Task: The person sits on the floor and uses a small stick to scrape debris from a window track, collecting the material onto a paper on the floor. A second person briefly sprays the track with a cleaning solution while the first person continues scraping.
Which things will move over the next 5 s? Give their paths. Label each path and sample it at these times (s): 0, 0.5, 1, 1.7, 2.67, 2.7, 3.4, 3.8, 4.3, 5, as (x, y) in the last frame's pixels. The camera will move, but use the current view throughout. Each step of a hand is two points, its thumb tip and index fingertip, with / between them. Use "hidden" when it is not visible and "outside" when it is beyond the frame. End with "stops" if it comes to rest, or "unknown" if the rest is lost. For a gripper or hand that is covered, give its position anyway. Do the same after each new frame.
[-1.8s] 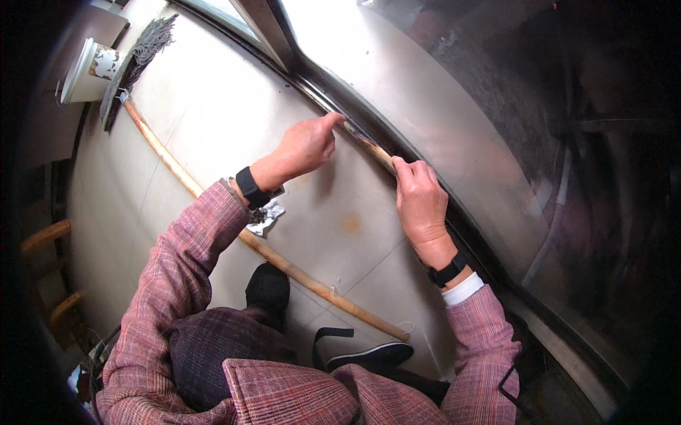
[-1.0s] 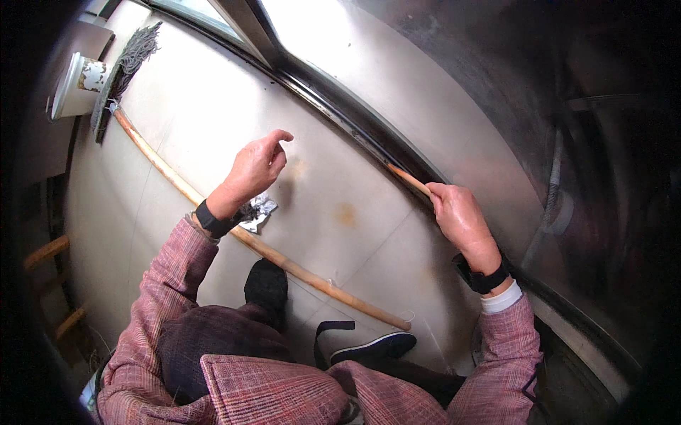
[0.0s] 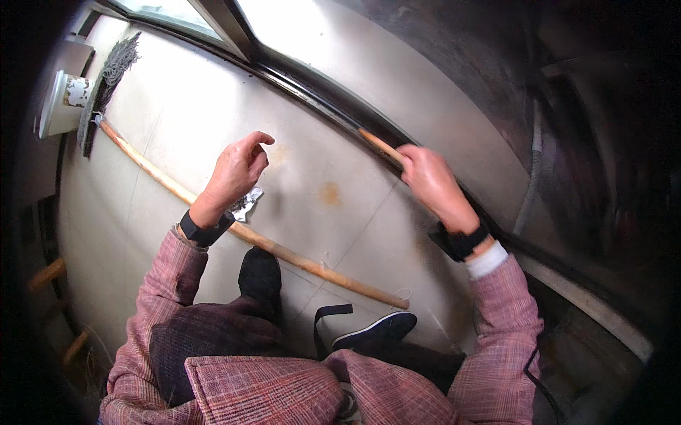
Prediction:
small wooden-handled scraping stick: (383, 147) (420, 177) (447, 193) (430, 190) (413, 172) (412, 171) (421, 173) (400, 160) (435, 191) (448, 206)
left hand: (263, 154)/(271, 142) (271, 158)/(281, 148) (282, 160)/(293, 150) (292, 166)/(303, 157) (285, 165)/(297, 156) stops
right hand: (407, 157)/(403, 152) (439, 188)/(433, 178) (462, 205)/(461, 193) (441, 206)/(439, 191) (427, 192)/(424, 174) (426, 191)/(423, 173) (435, 193)/(432, 175) (420, 178)/(414, 162) (456, 213)/(450, 195) (461, 228)/(460, 211)

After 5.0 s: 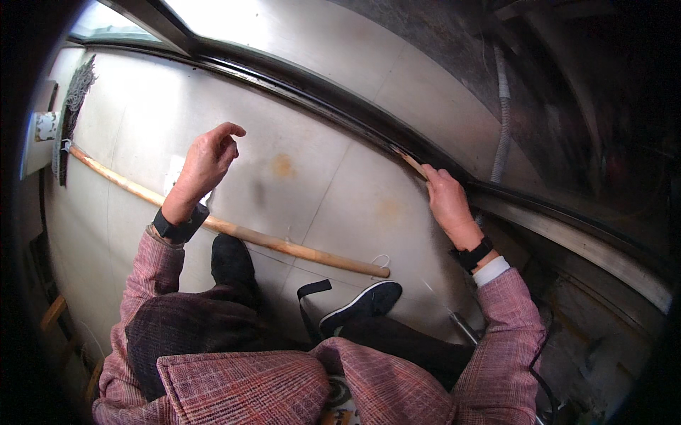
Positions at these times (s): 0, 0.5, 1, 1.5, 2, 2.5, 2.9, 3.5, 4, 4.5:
small wooden-handled scraping stick: (413, 163) (393, 144) (378, 139) (364, 132) (344, 119) (319, 105) (304, 99) (259, 115) (211, 166) (210, 165)
left hand: (230, 146)/(242, 134) (229, 146)/(239, 135) (228, 148)/(237, 138) (228, 148)/(241, 138) (229, 149)/(241, 138) (228, 158)/(238, 145) (224, 158)/(233, 147) (168, 151)/(176, 140) (174, 168)/(177, 161) (181, 169)/(182, 167)
right hand: (430, 183)/(427, 166) (413, 163)/(407, 147) (401, 158)/(395, 143) (386, 148)/(380, 136) (365, 135)/(363, 128) (339, 121)/(334, 109) (321, 114)/(315, 99) (286, 130)/(274, 114) (239, 169)/(227, 159) (240, 167)/(228, 157)

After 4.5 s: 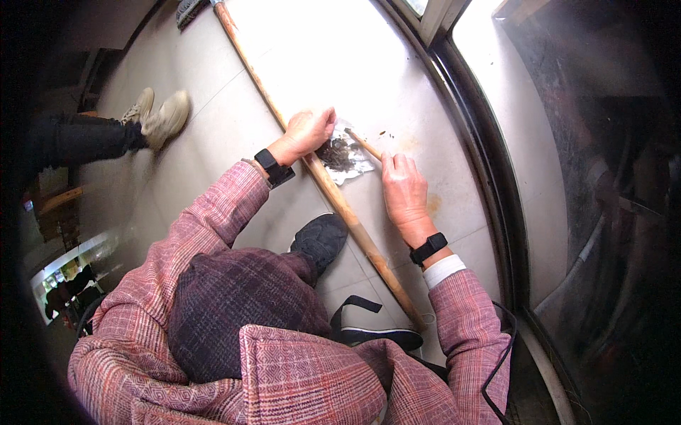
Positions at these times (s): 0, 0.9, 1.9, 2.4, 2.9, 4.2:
left hand: (330, 123)/(330, 120) (334, 122)/(343, 123) (333, 124)/(346, 130) stops

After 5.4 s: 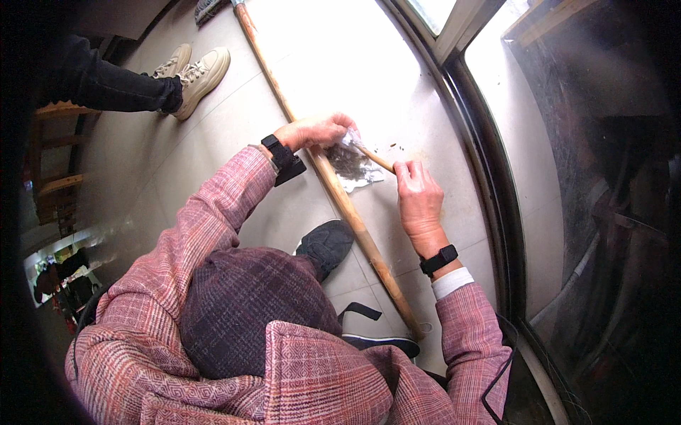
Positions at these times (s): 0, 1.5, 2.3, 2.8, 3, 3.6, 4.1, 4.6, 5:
small wooden-handled scraping stick: (378, 159) (375, 157) (507, 246) (499, 233) (497, 224) (495, 220) (490, 214) (490, 209) (428, 180)
left hand: (342, 136)/(355, 141) (351, 146)/(356, 140) (359, 113)/(362, 110) (434, 167)/(447, 165) (460, 177)/(475, 175) (466, 186)/(478, 182) (466, 183)/(477, 179) (468, 179)/(478, 179) (383, 117)/(386, 121)
right hand: (403, 177)/(400, 168) (401, 174)/(400, 169) (511, 263)/(515, 253) (505, 248)/(506, 241) (502, 239)/(503, 235) (502, 235)/(501, 230) (499, 231)/(496, 225) (497, 228)/(495, 221) (446, 203)/(443, 193)

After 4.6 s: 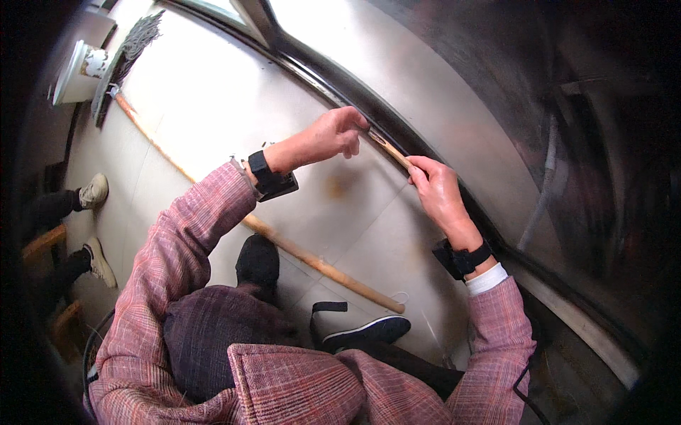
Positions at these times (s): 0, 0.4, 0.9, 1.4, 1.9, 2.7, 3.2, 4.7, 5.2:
small wooden-handled scraping stick: (393, 151) (301, 158) (249, 165) (253, 161) (260, 154) (340, 110) (415, 159) (402, 143) (395, 136)
white paper tissue with debris: (266, 150) (266, 150) (266, 150) (243, 179) (239, 176) (244, 182) stops
left hand: (350, 135)/(364, 129) (242, 125)/(247, 127) (223, 155)/(225, 149) (225, 155)/(226, 153) (233, 140)/(232, 144) (235, 142)/(236, 140) (244, 131)/(249, 128) (265, 138)/(270, 135) (263, 140)/(267, 137)
right hand: (410, 165)/(407, 159) (328, 170)/(323, 162) (273, 172)/(265, 165) (282, 167)/(272, 161) (282, 164)/(277, 155) (359, 126)/(357, 113) (438, 177)/(433, 160) (418, 160)/(413, 145) (409, 153)/(405, 138)

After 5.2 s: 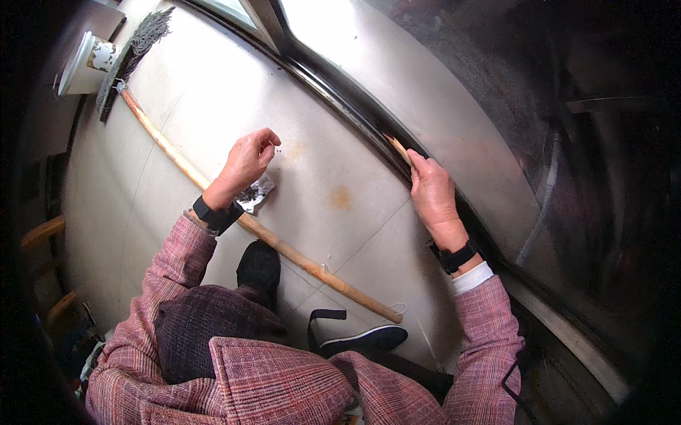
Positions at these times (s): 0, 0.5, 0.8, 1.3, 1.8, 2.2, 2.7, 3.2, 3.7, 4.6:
small wooden-handled scraping stick: (401, 150) (386, 135) (374, 128) (395, 141) (349, 94) (306, 70) (327, 72) (372, 115) (335, 88) (368, 128)
left hand: (270, 147)/(274, 145) (270, 146)/(275, 144) (267, 144)/(272, 141) (269, 143)/(274, 140) (246, 145)/(252, 142) (238, 149)/(245, 140) unknown
right hand: (415, 167)/(412, 151) (398, 153)/(395, 136) (391, 150)/(388, 131) (406, 156)/(405, 144) (360, 106)/(359, 97) (330, 78)/(319, 71) (338, 78)/(334, 69) (389, 125)/(386, 115) (350, 101)/(346, 95) (385, 146)/(383, 135)

